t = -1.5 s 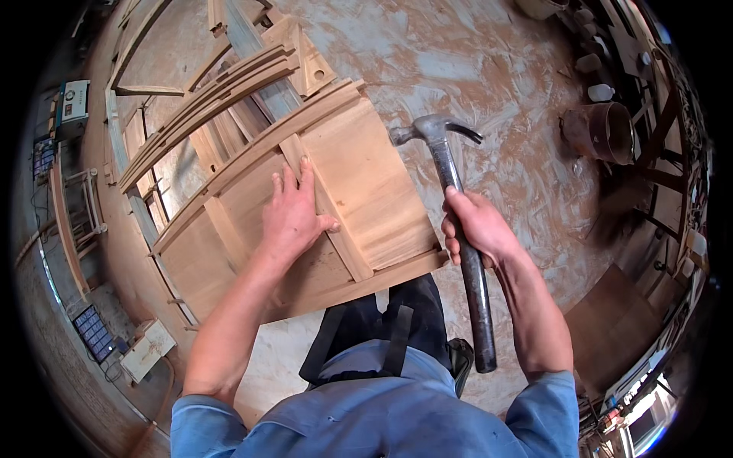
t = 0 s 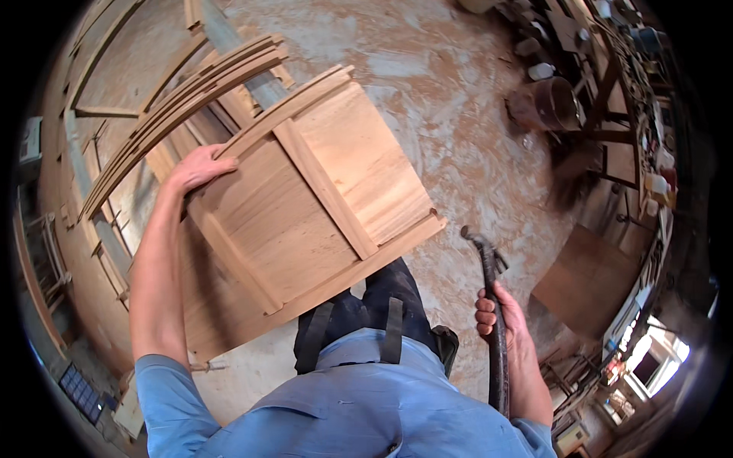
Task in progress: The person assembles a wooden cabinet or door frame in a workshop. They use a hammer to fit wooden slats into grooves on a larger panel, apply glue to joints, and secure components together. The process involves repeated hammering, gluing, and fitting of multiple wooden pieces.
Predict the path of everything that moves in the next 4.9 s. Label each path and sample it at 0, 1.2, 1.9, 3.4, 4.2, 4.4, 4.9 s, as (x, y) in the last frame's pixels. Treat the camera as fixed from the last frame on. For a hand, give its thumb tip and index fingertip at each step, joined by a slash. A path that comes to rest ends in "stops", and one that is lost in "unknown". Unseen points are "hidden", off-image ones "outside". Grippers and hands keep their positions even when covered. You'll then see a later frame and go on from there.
claw hammer: (496, 311) (491, 318) (526, 284) (504, 213) (510, 215) (513, 241) (507, 250)
framed wooden panel: (292, 212) (251, 261) (309, 311) (321, 263) (321, 264) (326, 264) (324, 256)
left hand: (234, 162)/(231, 153) (186, 285)/(131, 268) (274, 379)/(268, 377) (364, 322)/(365, 306) (365, 325)/(366, 310) (363, 325)/(364, 312) (357, 327)/(359, 313)
right hand: (498, 281)/(486, 293) (490, 278)/(479, 295) (522, 244)/(513, 260) (498, 177)/(492, 192) (501, 183)/(496, 194) (502, 212)/(498, 222) (499, 240)/(502, 242)

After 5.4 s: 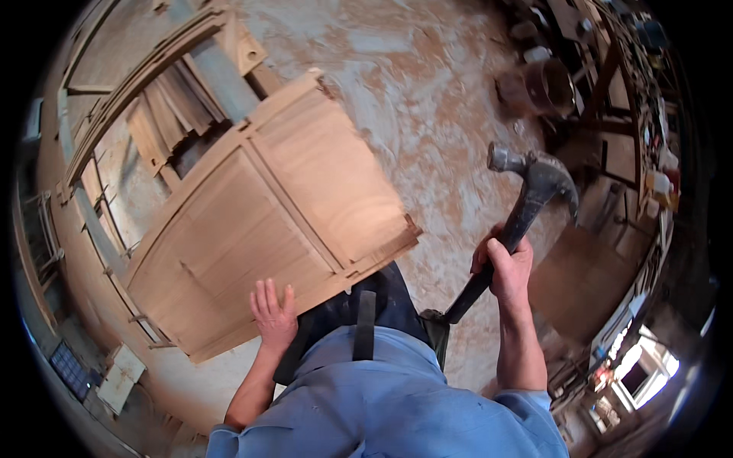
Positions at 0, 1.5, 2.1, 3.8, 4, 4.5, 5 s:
claw hammer: (510, 235) (393, 269) (366, 274) (196, 235) (198, 240) (200, 252) (190, 256)
framed wooden panel: (263, 220) (238, 246) (222, 242) (197, 220) stops
left hand: (287, 304)/(288, 289) (171, 212)/(165, 199) (163, 197)/(168, 214) (189, 288)/(184, 273) (215, 294)/(215, 276) (253, 299)/(243, 291) (294, 297)/(292, 297)
right hand: (487, 242)/(490, 237) (395, 263)/(396, 252) (379, 258)/(380, 250) (213, 258)/(236, 240) (199, 253)/(219, 239) (402, 265)/(405, 266) (478, 262)/(487, 273)

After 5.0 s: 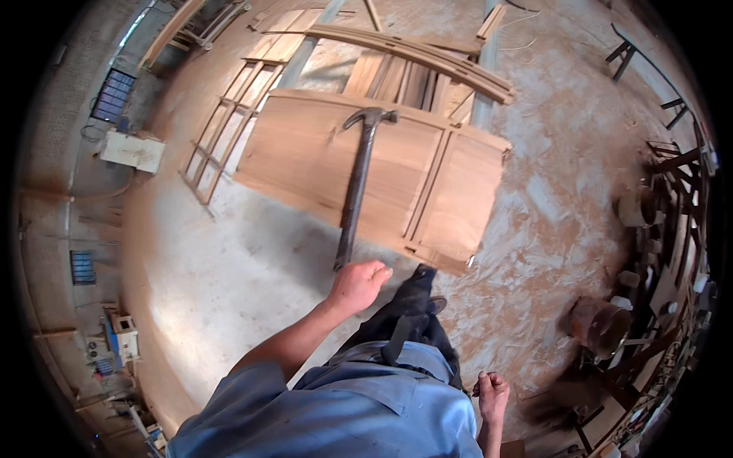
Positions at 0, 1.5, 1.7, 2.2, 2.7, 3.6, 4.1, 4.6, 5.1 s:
long grooved wooden rail: (407, 53) (407, 53) (407, 53) (407, 53) (407, 53) (407, 53) (407, 53) (407, 53) (414, 69)
cigarette: hidden (612, 259) (599, 261) (639, 290) (644, 318) (639, 330) hidden hidden hidden
left hand: (389, 272)/(384, 272) (611, 258)/(609, 252) (600, 259)/(596, 251) (632, 291)/(642, 287) (634, 250)/(638, 241) (564, 251)/(555, 248) (551, 178)/(538, 176) (448, 90)/(451, 98) (416, 77)/(420, 85)
right hand: (484, 373)/(480, 386) (581, 357)/(576, 363) (588, 352)/(583, 357) (637, 297)/(639, 288) (643, 323)/(642, 321) (632, 332)/(629, 333) (644, 224)/(640, 227) (633, 165)/(628, 167) (641, 210)/(638, 214)

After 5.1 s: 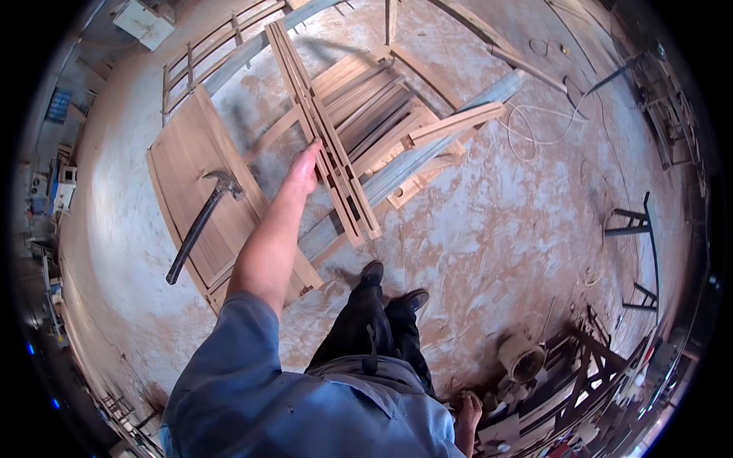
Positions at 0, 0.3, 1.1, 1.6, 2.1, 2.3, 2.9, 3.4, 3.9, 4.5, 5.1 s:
long grooved wooden rail: (312, 135) (301, 146) (530, 358) outside outside (556, 452) (560, 450) (559, 446) (560, 451) (560, 457) (559, 457)
left hand: (319, 140)/(325, 146) (303, 140)/(310, 146) (572, 368)/(571, 365) outside/(547, 457) outside/(560, 449) (562, 454)/(571, 443) (566, 456)/(576, 444) (567, 450)/(571, 439) (564, 452)/(571, 441) (561, 456)/(571, 446) (560, 457)/(570, 447)
right hand: (468, 397)/(464, 395) (459, 402)/(454, 400) outside outside outside outside outside outside outside outside outside

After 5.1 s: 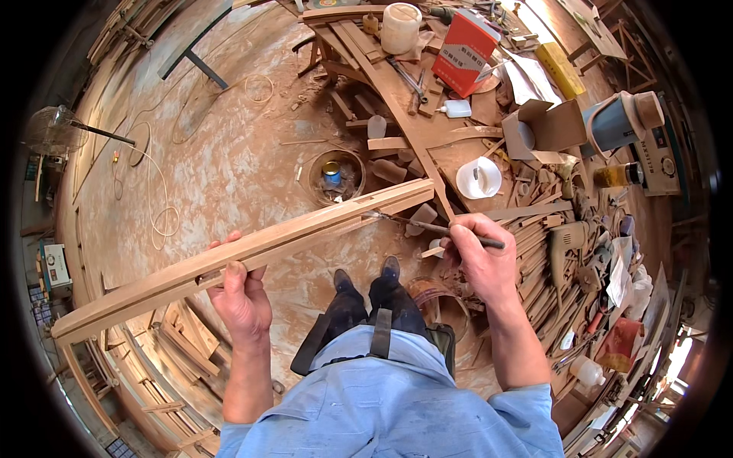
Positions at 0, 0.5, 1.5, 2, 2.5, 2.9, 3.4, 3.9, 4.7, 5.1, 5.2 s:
long grooved wooden rail: (238, 259) (233, 259) (226, 262) (228, 230) (241, 215) (260, 206) (255, 216) (253, 213) (250, 232) (261, 230) (265, 235)
glue brush: (435, 228) (419, 246) (512, 191) (511, 182) (530, 170) (390, 231) (365, 250) (327, 282) (341, 275) (353, 265) (393, 242)
left hand: (231, 264)/(217, 240) (225, 260)/(214, 243) (225, 256)/(201, 239) (291, 243)/(261, 219) (306, 240)/(273, 210) (331, 251)/(296, 206) (325, 260)/(294, 215) (332, 260)/(295, 219) (323, 275)/(297, 225) (323, 270)/(297, 227) (320, 269)/(295, 227)
right hand: (450, 231)/(446, 238) (424, 257)/(426, 253) (520, 187)/(514, 188) (522, 179)/(517, 183) (564, 179)/(552, 177) (445, 229)/(432, 217) (405, 245)/(392, 237) (361, 287)/(354, 276) (377, 279)/(369, 276) (408, 259)/(393, 257) (466, 241)/(449, 235)

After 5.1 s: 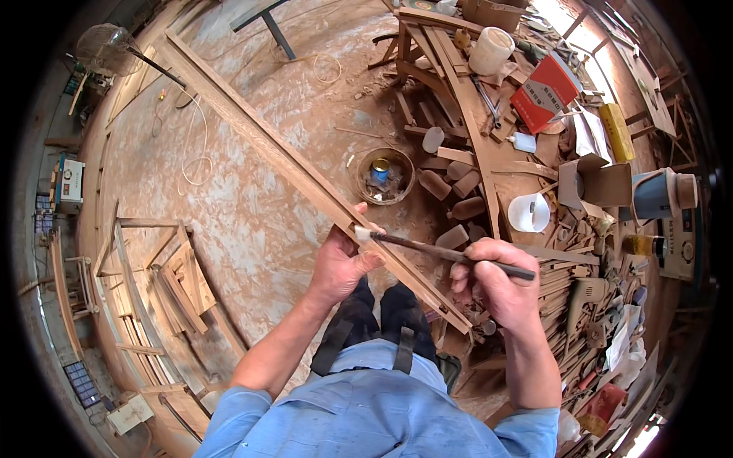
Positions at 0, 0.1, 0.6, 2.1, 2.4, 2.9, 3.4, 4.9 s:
framed wooden panel: (181, 417) (181, 417) (181, 417) (181, 417) (181, 417) (181, 417) (179, 412) (170, 381)
long grooved wooden rail: (326, 200) (327, 207) (290, 221) (149, 366) (157, 370) (156, 373) (201, 447) (178, 414)
glue brush: (444, 253) (486, 241) (555, 222) hidden hidden hidden hidden hidden
left hand: (382, 256)/(361, 207) (376, 255)/(358, 208) (330, 245)/(311, 212) (151, 358)/(152, 359) (156, 363)/(157, 365) (153, 369)/(154, 370) (202, 442)/(203, 442) (179, 411)/(180, 411)
right hand: (483, 262)/(470, 257) (537, 257)/(525, 249) (572, 219)/(565, 221) (175, 371)/(176, 352) (172, 355)/(171, 336) (158, 353)/(157, 344) (173, 380)/(180, 376) (149, 336)/(158, 325)

